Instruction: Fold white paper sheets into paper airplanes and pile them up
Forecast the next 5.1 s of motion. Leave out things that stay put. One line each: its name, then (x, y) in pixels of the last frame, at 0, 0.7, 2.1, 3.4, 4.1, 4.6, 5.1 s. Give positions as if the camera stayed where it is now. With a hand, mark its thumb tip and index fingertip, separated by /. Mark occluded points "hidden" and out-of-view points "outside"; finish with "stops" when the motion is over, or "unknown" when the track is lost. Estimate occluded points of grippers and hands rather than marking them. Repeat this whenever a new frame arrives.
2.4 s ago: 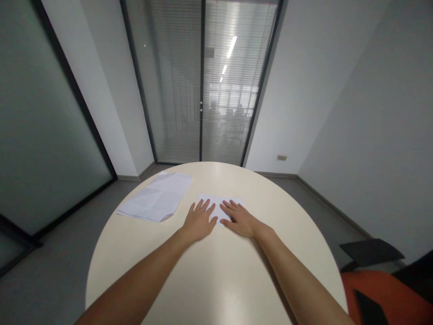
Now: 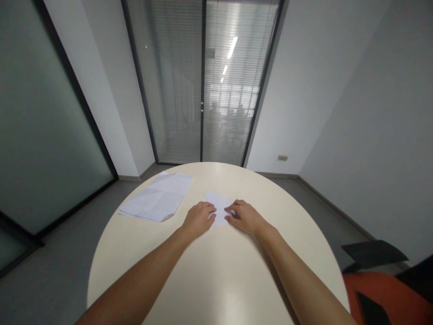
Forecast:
left hand: (215, 214)/(217, 210) (219, 222)/(219, 214) (221, 223)/(222, 212) (213, 207)/(213, 209) (209, 209)/(215, 204) (209, 212)/(218, 211) (218, 220)/(221, 215)
right hand: (227, 217)/(225, 211) (226, 220)/(222, 211) (226, 222)/(224, 208) (236, 211)/(236, 215) (239, 208)/(235, 208) (239, 209)/(234, 207) (234, 209)/(228, 203)

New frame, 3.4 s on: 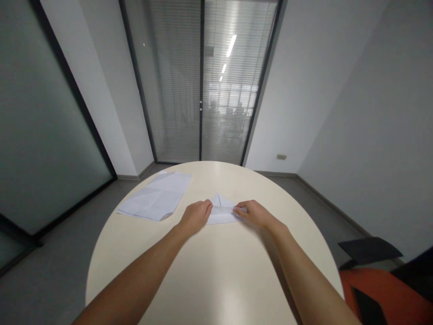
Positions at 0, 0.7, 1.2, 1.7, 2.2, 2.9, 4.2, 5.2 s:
left hand: (211, 206)/(211, 208) (207, 208)/(214, 203) (208, 211)/(216, 210) (217, 219)/(220, 214) (216, 218)/(219, 210) (217, 218)/(219, 209) (224, 215)/(220, 204) (220, 213)/(220, 205)
right hand: (235, 210)/(235, 213) (237, 207)/(233, 207) (237, 207)/(232, 206) (233, 208)/(226, 201) (224, 214)/(224, 202) (230, 213)/(228, 201) (226, 214)/(226, 202) (228, 213)/(227, 218)

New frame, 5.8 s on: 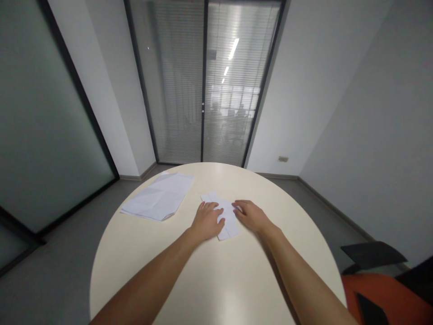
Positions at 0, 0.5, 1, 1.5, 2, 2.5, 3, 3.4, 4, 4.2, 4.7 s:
folded white paper sheet: (225, 215) (223, 213) (222, 206) (226, 203) (226, 198) (226, 208) (228, 211) (226, 219) (228, 218) (225, 213) (223, 211)
left hand: (224, 220)/(224, 212) (230, 224)/(222, 214) (225, 219)/(225, 216) (222, 212)/(221, 212) (212, 198)/(213, 197) (209, 205)/(208, 200) (216, 216)/(225, 212) (221, 221)/(228, 219) (225, 222)/(227, 212) (222, 218)/(222, 207) (220, 218)/(219, 207)
right hand: (235, 210)/(232, 205) (234, 207)/(230, 207) (230, 221)/(228, 207) (235, 209)/(232, 208) (240, 199)/(240, 195) (241, 203)/(243, 193) (238, 206)/(234, 201) (228, 215)/(221, 204) (233, 212)/(227, 203) (232, 212)/(226, 204) (232, 210)/(228, 207)

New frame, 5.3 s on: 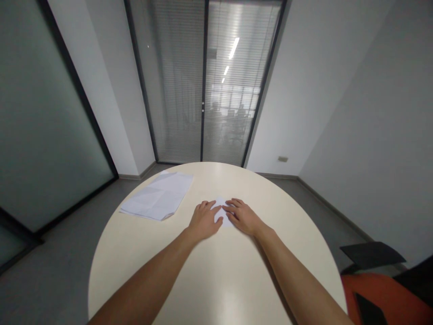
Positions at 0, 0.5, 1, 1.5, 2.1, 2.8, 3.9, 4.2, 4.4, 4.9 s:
left hand: (221, 217)/(222, 206) (213, 211)/(211, 202) (209, 208)/(207, 200) (208, 208)/(208, 198) (207, 206)/(209, 203) (208, 208)/(210, 211) (221, 216)/(216, 212) stops
right hand: (228, 212)/(222, 208) (232, 210)/(227, 204) (236, 209)/(232, 202) (236, 209)/(232, 202) (236, 209)/(232, 202) (236, 209)/(232, 202) (235, 207)/(237, 199) (239, 206)/(240, 198) stops

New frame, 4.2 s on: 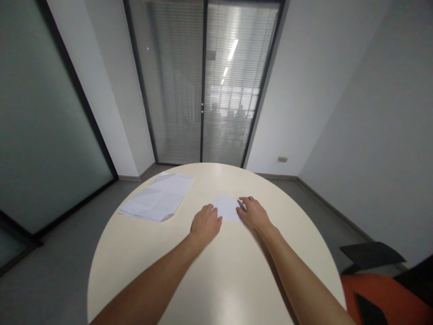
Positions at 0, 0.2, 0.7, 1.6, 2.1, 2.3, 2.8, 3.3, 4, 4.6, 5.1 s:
left hand: (220, 217)/(217, 213) (220, 217)/(218, 211) (220, 217)/(218, 212) (221, 217)/(219, 209) (218, 215)/(216, 207) (218, 215)/(216, 207) (220, 215)/(217, 206) (218, 213)/(215, 206) (213, 217)/(210, 215) stops
right hand: (239, 207)/(240, 199) (239, 207)/(240, 200) (239, 208)/(239, 201) (243, 209)/(238, 207) (230, 216)/(230, 208) (229, 218)/(230, 204) (227, 213)/(232, 201) (227, 215)/(235, 201) (233, 217)/(236, 207) (233, 219)/(234, 211) (231, 219)/(233, 209)

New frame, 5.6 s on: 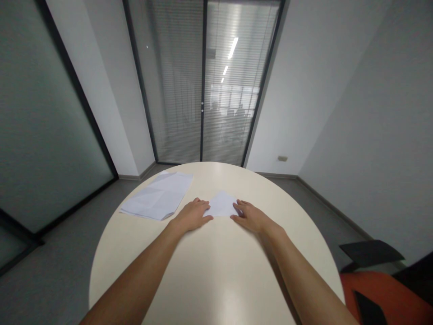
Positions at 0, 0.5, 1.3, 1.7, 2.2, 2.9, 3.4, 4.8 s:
left hand: (212, 217)/(211, 210) (212, 217)/(211, 209) (211, 216)/(212, 209) (210, 212)/(211, 208) (206, 204)/(207, 206) (203, 205)/(208, 197) (211, 213)/(216, 212) (216, 211)/(213, 205)
right hand: (233, 217)/(232, 211) (239, 215)/(233, 209) (241, 214)/(236, 209) (240, 209)/(236, 207) (244, 204)/(241, 194) (243, 203)/(243, 194) (228, 209)/(225, 201) (229, 212)/(230, 202)

